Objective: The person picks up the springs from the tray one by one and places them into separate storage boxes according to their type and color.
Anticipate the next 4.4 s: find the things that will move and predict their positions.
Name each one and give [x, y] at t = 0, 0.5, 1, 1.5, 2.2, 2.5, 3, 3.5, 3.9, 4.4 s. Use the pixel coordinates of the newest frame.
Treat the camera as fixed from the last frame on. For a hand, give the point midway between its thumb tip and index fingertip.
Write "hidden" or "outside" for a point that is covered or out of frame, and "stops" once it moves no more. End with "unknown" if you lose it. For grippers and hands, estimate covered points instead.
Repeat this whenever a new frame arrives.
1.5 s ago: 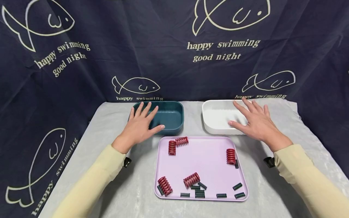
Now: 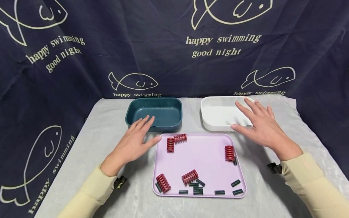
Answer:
left hand: [160, 128] [158, 133] [156, 137] [157, 144] [161, 153] stops
right hand: [239, 115] [239, 119] [238, 124] [237, 128] [233, 131] [228, 132] [215, 131] [201, 130] [193, 131] [190, 136]

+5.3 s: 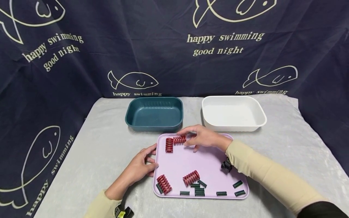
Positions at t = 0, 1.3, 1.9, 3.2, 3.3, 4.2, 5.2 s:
red coil spring: [179, 140] [198, 130] [213, 110] [217, 110] [217, 110] [217, 112] [217, 123]
right hand: [184, 140] [203, 131] [220, 111] [224, 109] [223, 110] [224, 112] [232, 109]

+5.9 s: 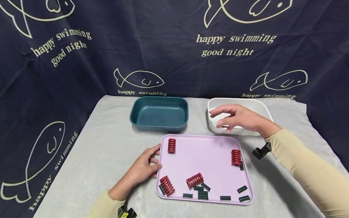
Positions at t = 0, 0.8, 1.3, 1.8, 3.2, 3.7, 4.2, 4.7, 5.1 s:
red coil spring: [172, 146] [172, 146] [172, 146] [172, 146] [170, 144] [177, 144] [187, 145] [201, 136] [211, 125]
right hand: [218, 120] [193, 138] [185, 141] [179, 144] [172, 146] [180, 144] [191, 144] [206, 135] [217, 124]

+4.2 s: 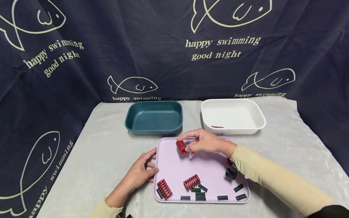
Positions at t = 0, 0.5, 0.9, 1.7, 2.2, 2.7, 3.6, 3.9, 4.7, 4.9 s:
red coil spring: [182, 147] [194, 137] [204, 126] [219, 112] [224, 113] [224, 117] stops
right hand: [185, 146] [199, 136] [209, 124] [222, 111] [227, 113] [227, 116] [229, 116] [233, 111] [244, 122] [245, 126]

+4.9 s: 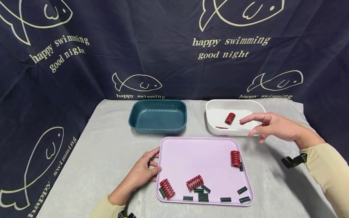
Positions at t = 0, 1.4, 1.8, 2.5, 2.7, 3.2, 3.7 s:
right hand: [251, 128] [244, 149] [241, 153] [240, 155] [241, 155] [240, 154] [244, 147]

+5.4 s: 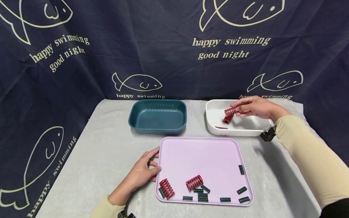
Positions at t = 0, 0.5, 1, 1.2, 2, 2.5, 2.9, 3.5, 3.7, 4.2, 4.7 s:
red coil spring: [231, 111] [222, 116] [217, 118] [217, 118] [216, 119] [219, 122] stops
right hand: [237, 108] [228, 113] [223, 115] [223, 115] [223, 113] [227, 112] [234, 121] [245, 139] [247, 144] [248, 153] [247, 156]

